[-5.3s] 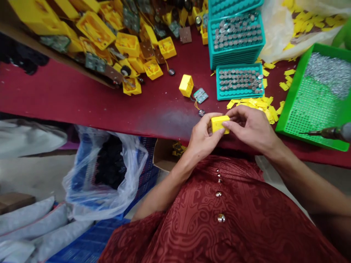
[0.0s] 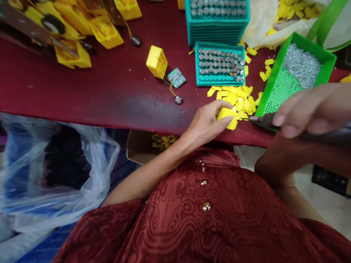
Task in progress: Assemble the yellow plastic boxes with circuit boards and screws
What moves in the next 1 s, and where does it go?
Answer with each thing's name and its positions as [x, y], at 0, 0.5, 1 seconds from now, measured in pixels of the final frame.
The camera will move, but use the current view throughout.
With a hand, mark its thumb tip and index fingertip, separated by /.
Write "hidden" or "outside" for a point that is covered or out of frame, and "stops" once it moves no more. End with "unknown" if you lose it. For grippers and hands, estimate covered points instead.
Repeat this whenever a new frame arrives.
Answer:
yellow plastic box with circuit board: [228, 118] [199, 109] [151, 143]
left hand: [234, 120]/[234, 110] [202, 86]/[218, 98] [163, 142]/[161, 149]

